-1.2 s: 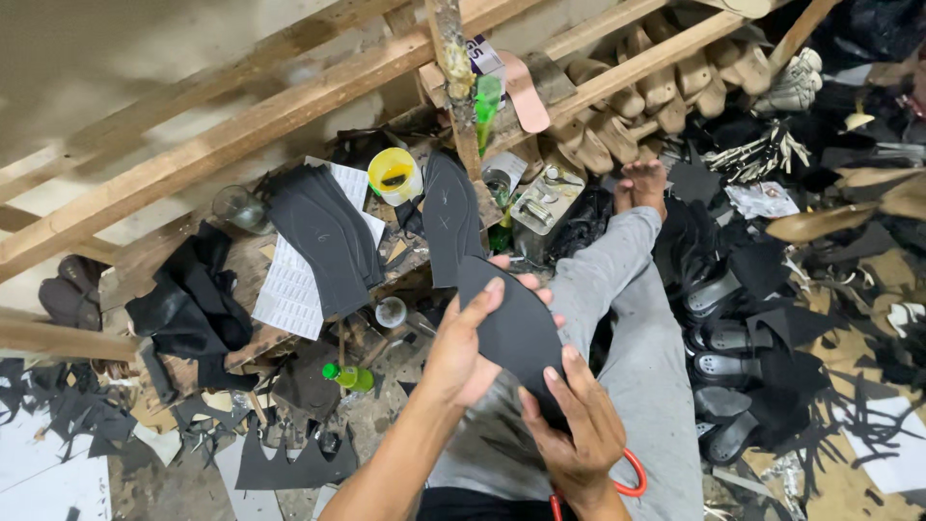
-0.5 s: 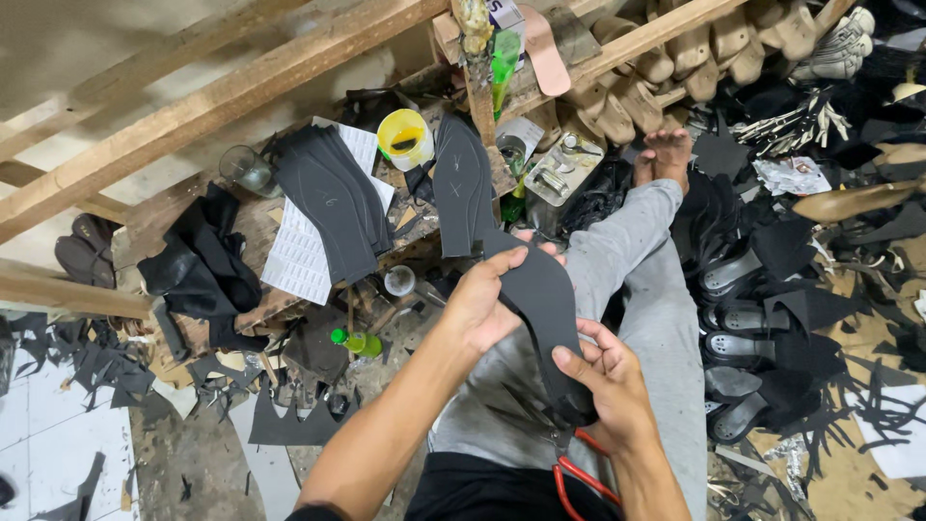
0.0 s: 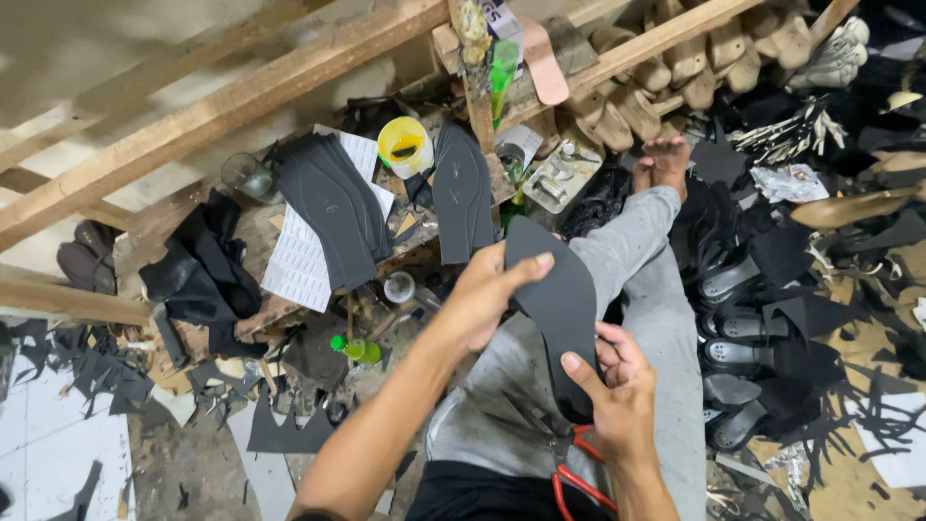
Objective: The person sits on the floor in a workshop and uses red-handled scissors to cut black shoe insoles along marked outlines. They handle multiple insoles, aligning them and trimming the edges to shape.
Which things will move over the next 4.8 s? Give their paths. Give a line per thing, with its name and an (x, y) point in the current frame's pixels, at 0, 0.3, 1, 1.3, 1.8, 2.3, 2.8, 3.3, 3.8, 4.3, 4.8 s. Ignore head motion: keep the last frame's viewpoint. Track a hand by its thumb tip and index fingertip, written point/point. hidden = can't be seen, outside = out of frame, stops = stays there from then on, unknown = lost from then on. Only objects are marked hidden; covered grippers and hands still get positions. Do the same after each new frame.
black shoe sole piece: (563, 313) (572, 307) (557, 315) (563, 317) (554, 314) (556, 314) (560, 313) (567, 314) (560, 312) (557, 314) (567, 339)
left hand: (545, 260)/(557, 251) (564, 286)/(571, 280) (541, 254)/(554, 265) (540, 248)/(551, 261) (535, 236)/(561, 221) (527, 233)/(546, 225) (537, 242)/(549, 235) (545, 242)/(561, 243) (554, 250)/(558, 234) (546, 254)/(547, 239) (524, 263)/(538, 264)
right hand: (574, 356)/(587, 324) (567, 356)/(589, 325) (562, 370)/(578, 341) (566, 372)/(581, 342) (555, 367)/(577, 338) (542, 374)/(573, 350) (548, 370)/(575, 351) (551, 363)/(579, 351) (545, 366)/(571, 348) (550, 367)/(576, 343) (604, 350)/(601, 325)

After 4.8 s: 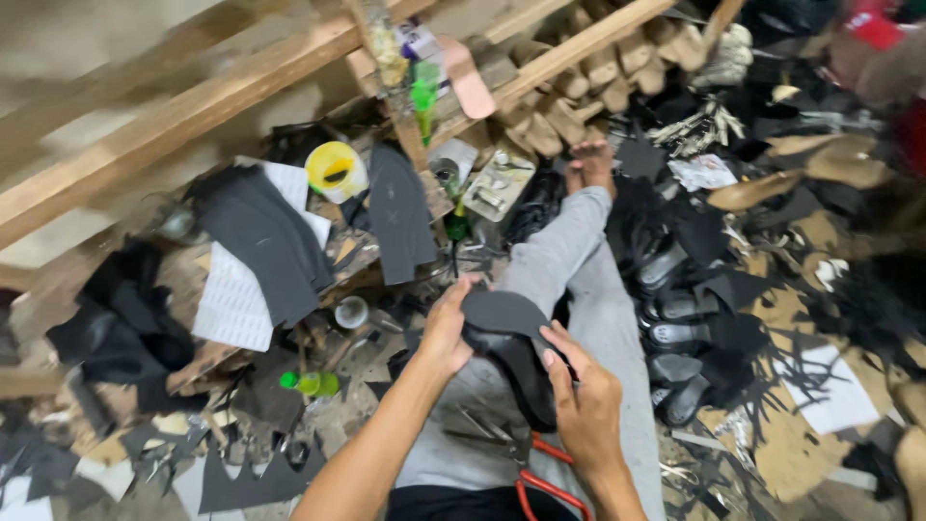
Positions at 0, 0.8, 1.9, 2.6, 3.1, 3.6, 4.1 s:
black shoe sole piece: (514, 344) (509, 301) (508, 295) (524, 315) (525, 333) (520, 335) (531, 358)
red-handled scissors: (519, 453) (519, 453) (592, 417) (573, 411) (579, 427) (574, 428) (576, 402)
left hand: (466, 274)/(480, 275) (502, 313)/(510, 293) (517, 330)/(514, 280) (534, 343)/(530, 300) (534, 341)/(538, 321) (527, 327)/(525, 308) (536, 341)/(532, 324)
right hand: (546, 351)/(541, 327) (543, 440)/(546, 432) (564, 447)/(570, 424) (535, 403)/(540, 400) (533, 387)/(534, 371) (597, 78)/(623, 51) (615, 43)/outside

